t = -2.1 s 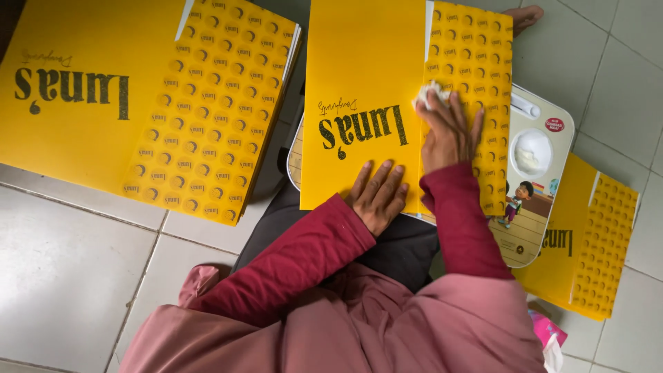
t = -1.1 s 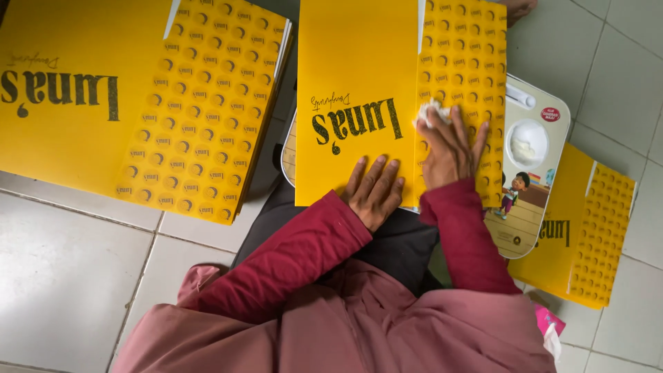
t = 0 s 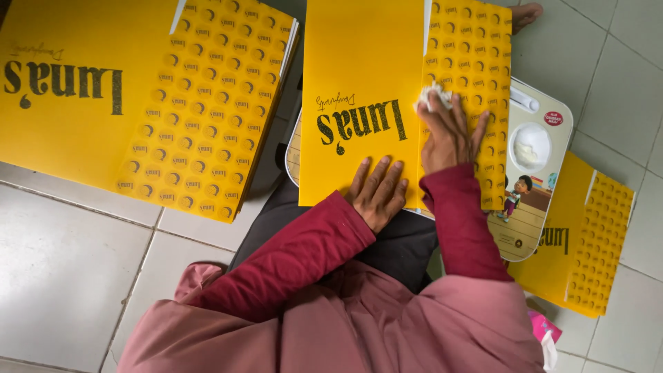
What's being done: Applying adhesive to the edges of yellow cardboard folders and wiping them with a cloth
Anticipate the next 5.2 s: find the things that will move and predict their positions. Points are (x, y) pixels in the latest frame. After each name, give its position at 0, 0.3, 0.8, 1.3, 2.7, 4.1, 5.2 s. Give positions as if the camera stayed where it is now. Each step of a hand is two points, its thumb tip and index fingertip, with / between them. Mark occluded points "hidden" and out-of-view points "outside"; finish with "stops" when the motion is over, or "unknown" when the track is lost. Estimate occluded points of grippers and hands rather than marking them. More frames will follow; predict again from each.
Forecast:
crumpled white wiping tissue: (432, 97) (434, 60) (431, 163) (434, 53) (431, 183) (435, 44) (455, 77)
right hand: (434, 124)/(421, 108) (433, 95)/(423, 69) (430, 189)/(417, 175) (431, 88)/(421, 59) (432, 209)/(417, 194) (431, 73)/(422, 49) (461, 92)/(457, 81)

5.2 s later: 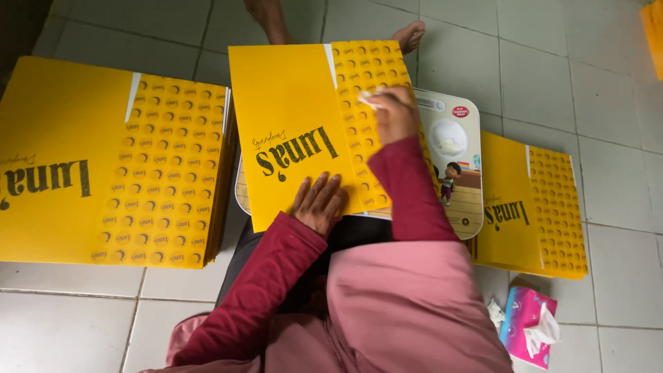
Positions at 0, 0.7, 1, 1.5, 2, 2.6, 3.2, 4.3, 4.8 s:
yellow Luna's cardboard folder: (326, 130) (342, 134) (341, 129) (315, 172) (124, 125) (141, 152) (132, 163) stops
yellow Luna's cardboard folder: (528, 207) (528, 207) (528, 207) (528, 207) (528, 207) (528, 207) (528, 207) (569, 249) (376, 145)
crumpled white wiping tissue: (370, 99) (456, 136) (458, 138) (462, 128) stops
left hand: (346, 206)/(342, 192) (306, 211)/(306, 196) (264, 205)/(247, 186) (215, 257)/(198, 221) outside (7, 207)/outside (276, 222)/(293, 231) (525, 272)/(533, 247) (264, 171)/(251, 142)
right hand: (378, 109)/(370, 102) (457, 141)/(466, 136) (469, 132)/(469, 144) (435, 241)/(415, 234) (198, 195)/(225, 158) (197, 214)/(205, 180) (428, 262)/(427, 244) (571, 326)/(559, 308) (443, 244)/(452, 227)

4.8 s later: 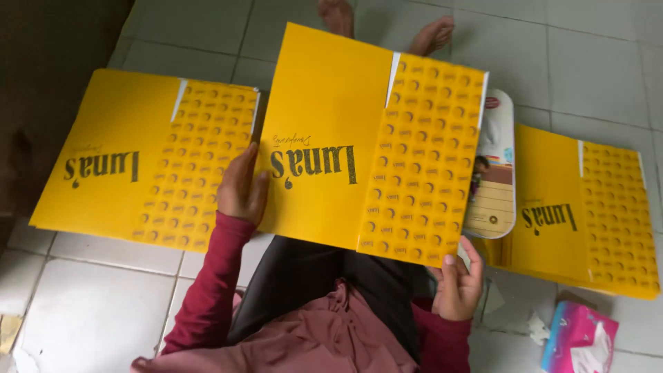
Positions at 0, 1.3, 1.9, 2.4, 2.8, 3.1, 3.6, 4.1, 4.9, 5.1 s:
yellow Luna's cardboard folder: (373, 150) (361, 151) (363, 151) (365, 152) (366, 152) (372, 150) (374, 150) (369, 152) (360, 154) (355, 151)
thin glue applicator stick: hidden hidden hidden hidden hidden (492, 277) (460, 262) (474, 268) (498, 272) (455, 256)
left hand: (264, 174)/(252, 147) (342, 236)/(357, 243) (344, 233)/(352, 225) (344, 233)/(355, 228) (344, 232)/(356, 229) (348, 230)/(360, 226) (349, 225)/(362, 222) (337, 235)/(355, 236) (351, 233)/(364, 231) (349, 232)/(371, 247)
right hand: (449, 258)/(464, 240) (521, 300)/(529, 296) (486, 323)/(489, 316) (511, 308)/(510, 306) (541, 321)/(530, 322) (506, 278)/(511, 282) (462, 263)/(465, 261) (493, 273)/(499, 278) (527, 282)/(538, 288) (491, 268)/(502, 273)

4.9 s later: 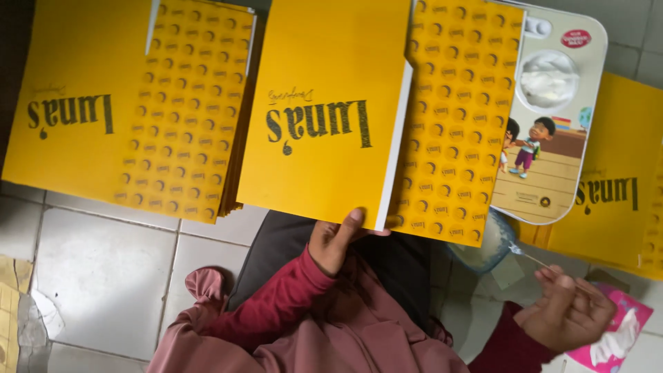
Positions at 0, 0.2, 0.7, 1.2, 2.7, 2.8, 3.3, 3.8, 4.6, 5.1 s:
yellow Luna's cardboard folder: (381, 114) (379, 113) (372, 105) (369, 105) (370, 107) (370, 107) (370, 106) (369, 105) stops
thin glue applicator stick: (532, 259) (489, 248) (399, 207) (393, 211) (395, 209) (386, 227) (404, 184) (396, 196) (398, 174) (412, 106)
left hand: (362, 212)/(378, 208) (360, 216)/(385, 233) (351, 214)/(372, 228) (350, 211)/(371, 231) (352, 211)/(377, 220) (352, 213)/(375, 229) (355, 210)/(373, 218) stops
right hand: (568, 276)/(580, 284) (534, 270)/(548, 278) (416, 220)/(431, 219) (411, 222)/(422, 220) (411, 219)/(421, 216) (401, 237)/(408, 235) (423, 196)/(429, 194) (413, 207)/(419, 205) (413, 183)/(417, 181) (433, 109)/(436, 105)

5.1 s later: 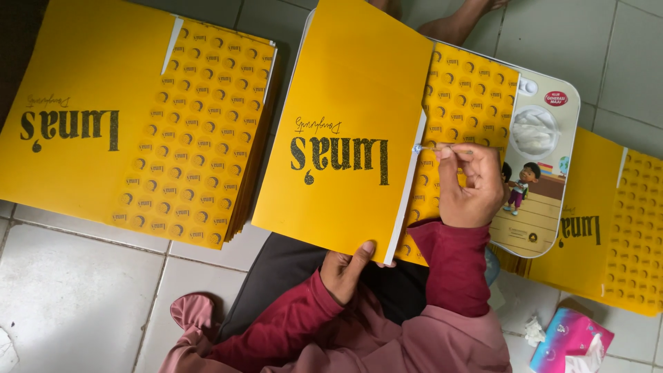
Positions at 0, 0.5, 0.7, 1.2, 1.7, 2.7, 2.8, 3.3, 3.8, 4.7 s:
thin glue applicator stick: (430, 148) (421, 191) (430, 149) (421, 168) (432, 121) (435, 148) (435, 146) (440, 120) (442, 108) (414, 243)
left hand: (375, 242)/(389, 251) (372, 241)/(387, 250) (371, 243)/(389, 258) (370, 243)/(388, 254) (367, 243)/(385, 265) (365, 244)/(384, 271) (365, 244)/(385, 270) (365, 243)/(386, 263) (366, 244)/(386, 270) (365, 245)/(384, 270)
right hand: (448, 153)/(453, 150) (438, 198)/(441, 197) (444, 146)/(451, 147) (432, 167)/(443, 171) (450, 117)/(459, 119) (458, 139)/(472, 144) (465, 138)/(474, 140) (461, 114)/(468, 118) (457, 107)/(460, 106) (424, 251)/(429, 247)

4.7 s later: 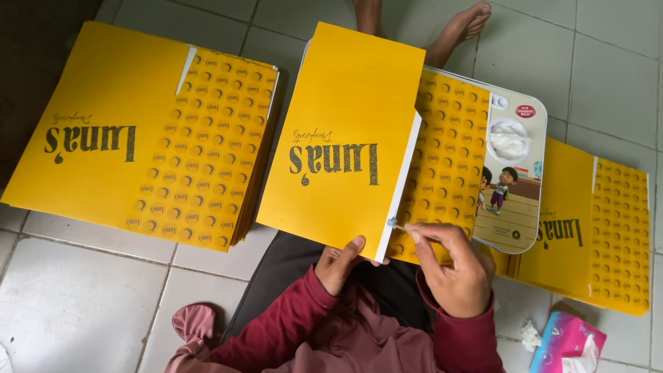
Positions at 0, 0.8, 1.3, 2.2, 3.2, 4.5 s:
yellow Luna's cardboard folder: (375, 149) (384, 153) (381, 148) (396, 148) (390, 147) (390, 144)
thin glue applicator stick: (405, 228) (555, 294) (469, 277) (460, 275) (441, 273) (427, 268)
left hand: (362, 239)/(380, 264) (353, 250)/(361, 236) (338, 245)/(344, 237) (366, 238)/(368, 225) (392, 236)/(380, 249) (392, 237)/(383, 249)
right hand: (414, 234)/(418, 231) (593, 314)/(602, 329) (468, 272)/(472, 274) (465, 278)/(471, 280) (461, 298)/(479, 306) (437, 280)/(447, 285)

